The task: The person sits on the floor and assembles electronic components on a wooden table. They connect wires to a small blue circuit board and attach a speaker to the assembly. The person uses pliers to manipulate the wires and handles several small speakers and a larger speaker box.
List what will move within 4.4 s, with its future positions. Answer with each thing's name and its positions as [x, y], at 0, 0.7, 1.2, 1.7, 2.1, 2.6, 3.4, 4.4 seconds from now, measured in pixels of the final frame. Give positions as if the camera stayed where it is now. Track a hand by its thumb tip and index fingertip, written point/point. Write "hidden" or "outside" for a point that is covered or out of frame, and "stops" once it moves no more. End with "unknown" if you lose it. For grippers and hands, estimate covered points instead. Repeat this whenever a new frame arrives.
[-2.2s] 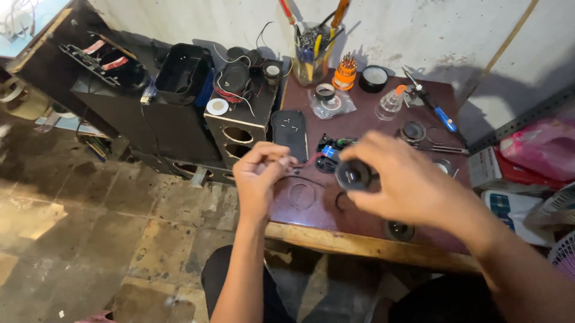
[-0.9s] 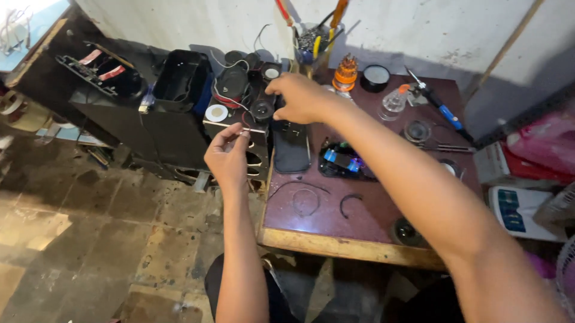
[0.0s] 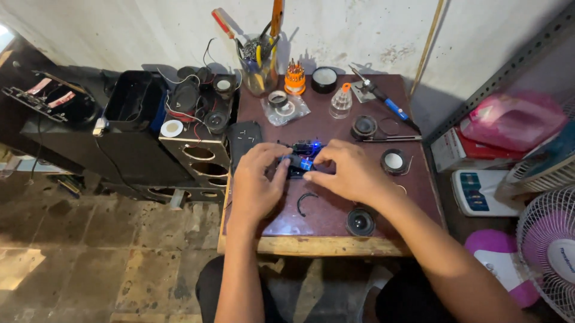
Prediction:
left hand: [285, 159]/[292, 152] [297, 161]/[304, 153] [299, 157]/[299, 149] [299, 156]/[301, 150] [299, 157]/[301, 153] stops
right hand: [312, 176]/[316, 164] [312, 159]/[315, 157] [307, 153]/[305, 149] [306, 151]/[304, 148] [307, 151]/[309, 153] [303, 154]/[303, 152] [356, 140]/[351, 135] [380, 171]/[388, 140]

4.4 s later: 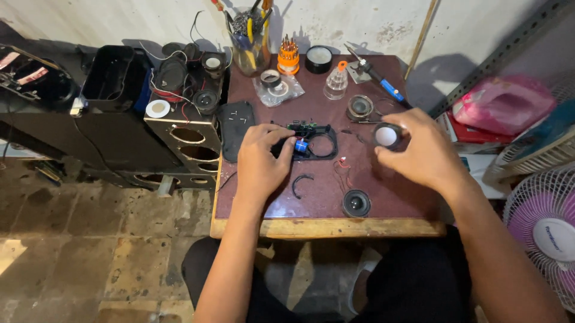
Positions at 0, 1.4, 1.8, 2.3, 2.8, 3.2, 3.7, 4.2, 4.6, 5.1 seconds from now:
small white-faced speaker with white wires: [387, 136] [288, 199] [288, 199] [288, 199] [288, 199] [288, 199] [289, 195] stops
left hand: [291, 139]/[293, 135] [289, 136]/[291, 133] [290, 137]/[291, 133] [292, 147]/[297, 122] [298, 146]/[309, 119] [298, 144]/[312, 122] [299, 148]/[312, 122] [298, 150]/[312, 122] [298, 147]/[311, 127] [258, 196]/[266, 173]
right hand: [376, 152]/[385, 120] [323, 191]/[327, 191] [316, 165]/[316, 164] [316, 162]/[312, 158] [323, 168]/[321, 159] [317, 167]/[316, 163] [315, 154]/[315, 155] [315, 150]/[313, 149] [311, 151]/[313, 151] [307, 151]/[309, 150]

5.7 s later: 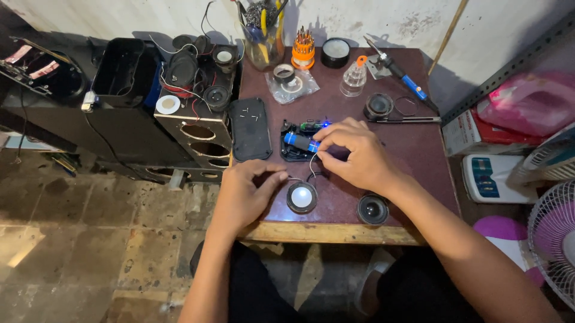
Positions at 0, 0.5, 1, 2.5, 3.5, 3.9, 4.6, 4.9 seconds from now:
small white-faced speaker with white wires: [302, 197] [302, 185] [303, 185] [303, 184] [303, 185] [303, 185] [302, 193] [302, 194]
left hand: [285, 175]/[286, 169] [300, 147]/[304, 134] [306, 151]/[308, 137] [304, 147]/[310, 142] [298, 152]/[299, 141] [289, 168]/[291, 149] [296, 173]/[302, 159] [293, 168]/[296, 154]
right hand: [321, 152]/[322, 151] [318, 152]/[319, 152] [317, 152]/[319, 153] [322, 151]/[323, 151] [331, 156]/[332, 156] [339, 171]/[341, 171] [300, 214]/[314, 190] [302, 214]/[312, 192]

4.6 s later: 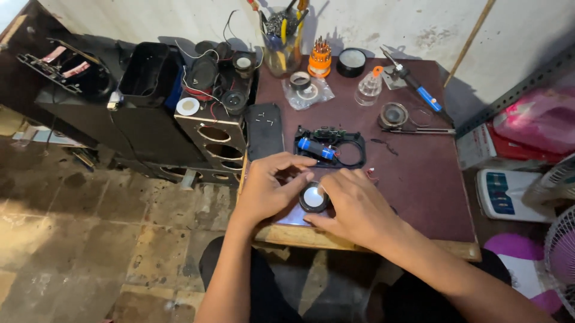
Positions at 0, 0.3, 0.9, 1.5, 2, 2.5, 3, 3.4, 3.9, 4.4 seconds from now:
small white-faced speaker with white wires: [314, 197] [314, 198] [423, 171] stops
small black speaker with metal frame: hidden hidden hidden hidden hidden hidden hidden [193, 24] [221, 9] [291, 140]
left hand: [309, 177]/[316, 164] [307, 172]/[311, 159] [276, 148]/[280, 137] [281, 156]/[281, 143] [183, 15]/[185, 11] [207, 47]/[196, 39] [216, 49]/[195, 44] [192, 23]/[173, 23] [216, 15]/[220, 18] [278, 155]/[294, 115]
right hand: [311, 218]/[325, 195] [313, 218]/[324, 196] [415, 187]/[436, 174] [415, 192]/[436, 176] [462, 189]/[479, 179] [508, 219]/[523, 211] [499, 214]/[517, 205] [496, 214]/[511, 204] [494, 214]/[506, 204] [438, 202]/[446, 186]

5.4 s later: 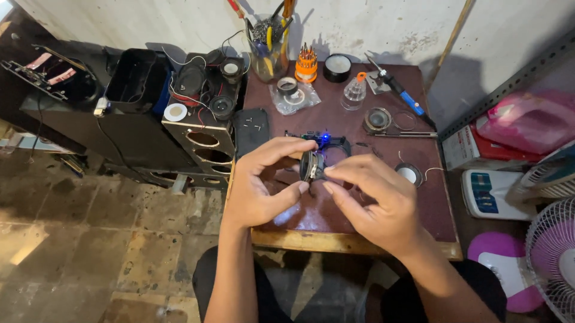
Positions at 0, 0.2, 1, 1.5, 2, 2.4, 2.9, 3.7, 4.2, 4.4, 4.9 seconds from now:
small black speaker with metal frame: [312, 167] [313, 167] [313, 167] [299, 160] [278, 146] [284, 150] [280, 149] [281, 151] [280, 143] [279, 139] [283, 140]
left hand: [303, 182]/[313, 146] [312, 184]/[315, 146] [312, 183]/[314, 146] [297, 172]/[303, 143] [268, 149]/[281, 132] [273, 144]/[295, 134] [265, 142]/[290, 131] [267, 146]/[293, 132] [272, 143]/[286, 121] [274, 143]/[280, 117] [285, 149]/[285, 117]
right hand: [328, 181]/[329, 171] [327, 175]/[323, 177] [326, 182]/[325, 187] [359, 162]/[352, 159] [343, 159]/[336, 154] [329, 160]/[318, 160] [325, 159]/[323, 161] [319, 156]/[323, 160] [315, 150]/[313, 151] [310, 148]/[308, 146] [311, 144]/[307, 138]

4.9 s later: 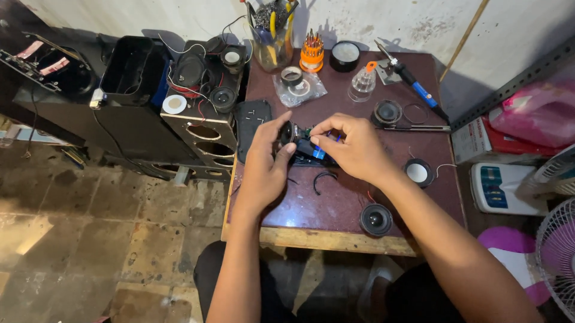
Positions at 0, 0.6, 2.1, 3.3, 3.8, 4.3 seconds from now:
small black speaker with metal frame: [288, 135] [298, 136] [298, 139] [295, 134] [296, 136] [300, 139]
left hand: [290, 144]/[290, 111] [298, 147]/[299, 115] [303, 143]/[301, 116] [303, 142]/[291, 106] [305, 146]/[290, 106] [307, 151]/[289, 107]
right hand: [318, 139]/[313, 133] [315, 137]/[311, 132] [315, 140]/[311, 137] [320, 132]/[325, 117] [322, 135]/[319, 125] [322, 136]/[316, 129]

